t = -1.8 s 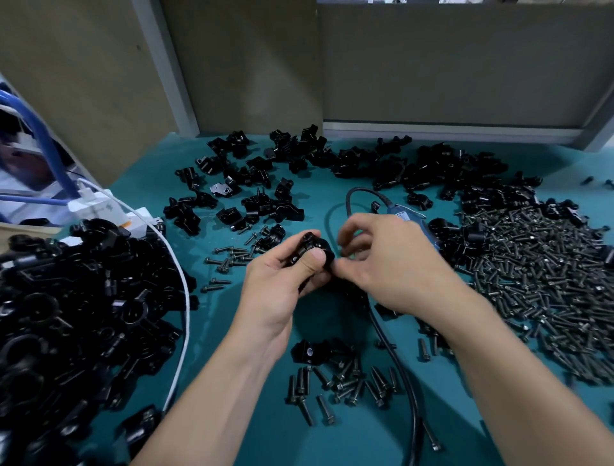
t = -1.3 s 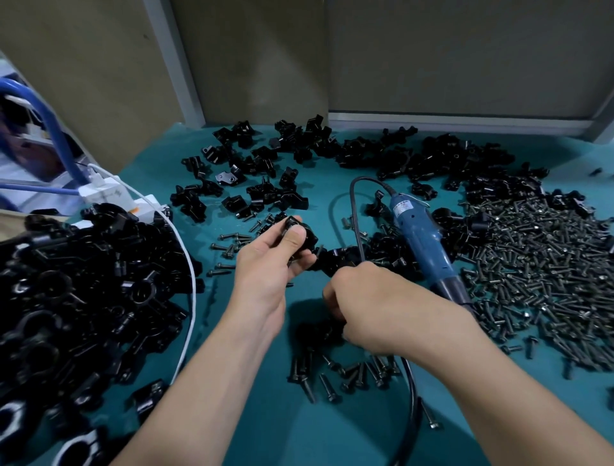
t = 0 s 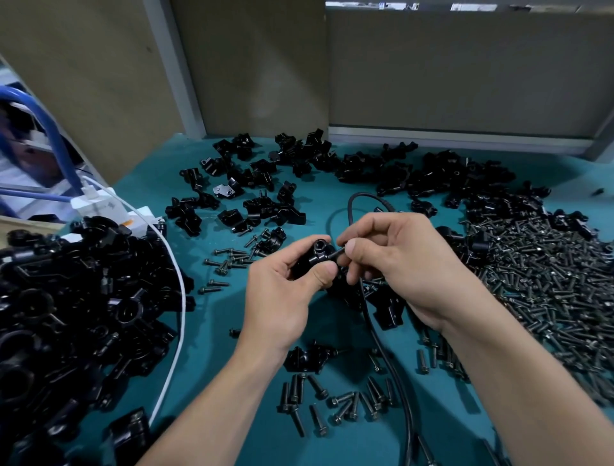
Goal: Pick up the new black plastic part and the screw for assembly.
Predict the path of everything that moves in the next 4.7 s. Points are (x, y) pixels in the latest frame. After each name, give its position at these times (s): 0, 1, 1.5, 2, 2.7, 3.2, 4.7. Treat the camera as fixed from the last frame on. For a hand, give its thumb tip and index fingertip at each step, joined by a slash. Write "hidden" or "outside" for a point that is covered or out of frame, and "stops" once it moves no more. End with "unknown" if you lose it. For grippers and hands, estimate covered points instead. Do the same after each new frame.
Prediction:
left hand: (337, 263)/(330, 235) (335, 264)/(328, 233) (330, 266)/(342, 241) (336, 276)/(337, 239) (327, 268)/(330, 243) (336, 264)/(340, 241) (329, 266)/(317, 237)
right hand: (347, 247)/(342, 250) (338, 241)/(344, 265) (333, 238)/(350, 278) (344, 258)/(361, 288) (339, 253)/(346, 277) (338, 255)/(345, 270) (405, 272)/(439, 250)

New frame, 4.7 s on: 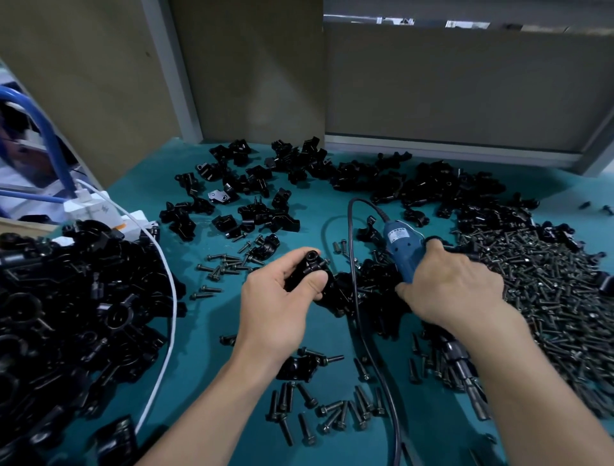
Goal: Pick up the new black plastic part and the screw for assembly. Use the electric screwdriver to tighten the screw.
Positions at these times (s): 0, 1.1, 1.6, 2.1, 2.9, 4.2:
black plastic clamp part: (307, 270) (325, 281) (326, 287) (335, 295) (313, 299) (324, 292)
blue electric screwdriver: (411, 258) (478, 231) (471, 232) (477, 223) (468, 227) (472, 232)
left hand: (321, 274)/(310, 244) (339, 282)/(338, 271) (341, 292)/(340, 277) (338, 297)/(341, 290) (302, 282)/(321, 278) (340, 297)/(330, 268)
right hand: (397, 281)/(430, 259) (460, 195)/(478, 204) (450, 198)/(469, 205) (448, 195)/(471, 191) (442, 197)/(460, 192) (445, 205)/(465, 202)

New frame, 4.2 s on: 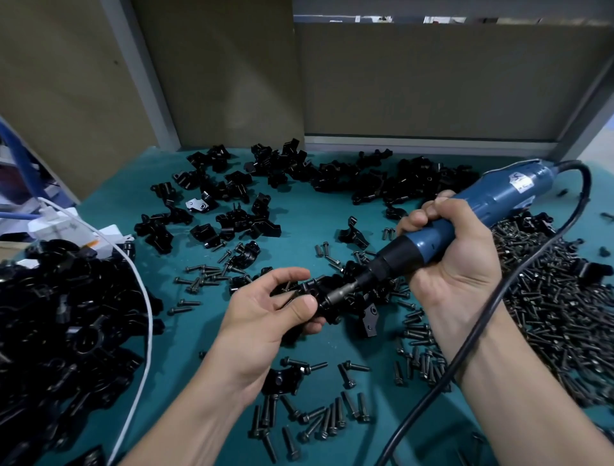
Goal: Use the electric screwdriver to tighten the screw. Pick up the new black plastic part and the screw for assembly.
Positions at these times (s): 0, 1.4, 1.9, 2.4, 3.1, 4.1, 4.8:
black plastic clamp part: (302, 300) (307, 299) (303, 302) (305, 302) (264, 276) (293, 301) (287, 290)
blue electric screwdriver: (443, 232) (435, 244) (432, 244) (430, 243) (445, 228) (373, 242) (373, 242)
left hand: (318, 305)/(308, 275) (322, 320)/(317, 267) (320, 320)/(328, 285) (321, 318)/(322, 279) (260, 264)/(288, 270) (285, 289)/(304, 296) (280, 288)/(286, 301)
right hand: (420, 203)/(439, 199) (410, 214)/(431, 219) (409, 216)/(430, 221) (410, 214)/(428, 220) (419, 198)/(421, 199) (317, 301)/(277, 269) (279, 280)/(293, 275)

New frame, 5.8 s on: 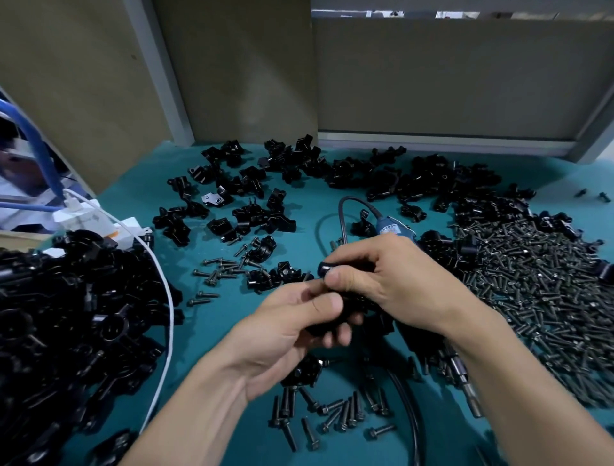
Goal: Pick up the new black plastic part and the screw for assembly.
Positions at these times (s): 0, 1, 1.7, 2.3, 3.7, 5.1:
black plastic clamp part: (341, 293) (312, 270) (311, 277) (297, 270) (330, 288) (284, 278)
left hand: (349, 296)/(359, 298) (320, 274)/(335, 263) (308, 290)/(312, 260) (298, 281)/(303, 275) (349, 292)/(337, 299) (271, 258)/(300, 269)
right hand: (319, 268)/(321, 283) (318, 290)/(321, 256) (316, 284)/(305, 255) (309, 278)/(300, 271) (344, 294)/(339, 289) (401, 239)/(428, 244)

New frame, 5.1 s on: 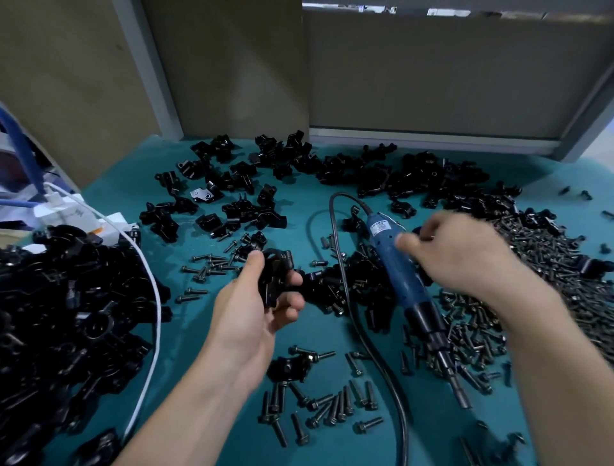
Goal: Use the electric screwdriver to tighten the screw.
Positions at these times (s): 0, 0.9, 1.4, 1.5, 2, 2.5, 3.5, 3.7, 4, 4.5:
black plastic clamp part: (274, 274) (295, 280) (295, 282) (296, 283) (300, 287) (303, 284) (311, 297) (307, 302) (306, 293) (311, 296)
blue electric screwdriver: (408, 284) (419, 240) (422, 240) (419, 241) (424, 247) (451, 232) (448, 232) (441, 237) (445, 233) (450, 231)
left hand: (260, 254)/(290, 265) (307, 287)/(303, 296) (315, 281)/(310, 279) (315, 282)/(312, 280) (320, 287)/(313, 274) (323, 287)/(326, 278) (337, 302)/(321, 317) (329, 306)/(326, 308) (330, 299)/(323, 304) (335, 303)/(330, 305)
right hand: (391, 235)/(417, 240) (417, 187)/(398, 198) (424, 175)/(409, 192) (422, 182)/(406, 192) (448, 163)/(411, 210) (449, 195)/(461, 197) (456, 194)/(467, 198) (445, 199)/(458, 203) (451, 201)/(461, 203) (455, 197)/(466, 201)

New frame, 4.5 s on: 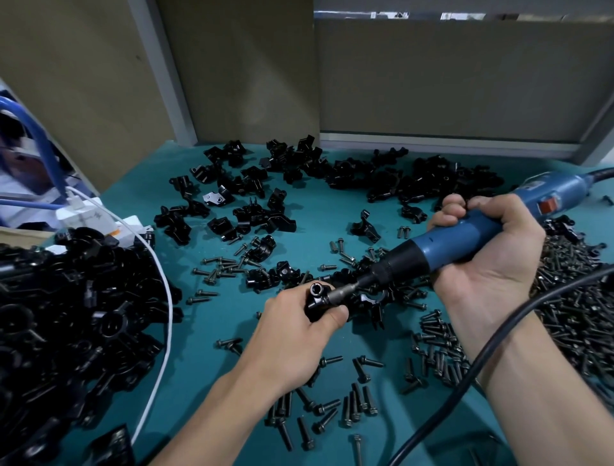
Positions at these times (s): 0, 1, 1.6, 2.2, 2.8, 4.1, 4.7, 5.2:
black plastic clamp part: (319, 300) (314, 304) (316, 305) (316, 306) (314, 310) (276, 279) (286, 276) (295, 273)
blue electric screwdriver: (460, 237) (449, 244) (450, 243) (449, 244) (444, 246) (415, 262) (417, 269) (424, 254)
left hand: (343, 307)/(338, 310) (333, 311)/(334, 306) (339, 313)/(338, 310) (343, 318)/(336, 325) (337, 322)/(330, 324) (305, 284)/(294, 264) (314, 280)/(308, 261) (314, 275)/(319, 269)
right hand: (466, 202)/(477, 207) (451, 211)/(468, 211) (453, 210)/(469, 210) (453, 210)/(470, 215) (448, 213)/(464, 215) (428, 175)/(393, 204) (443, 175)/(402, 213) (426, 212)/(417, 212)

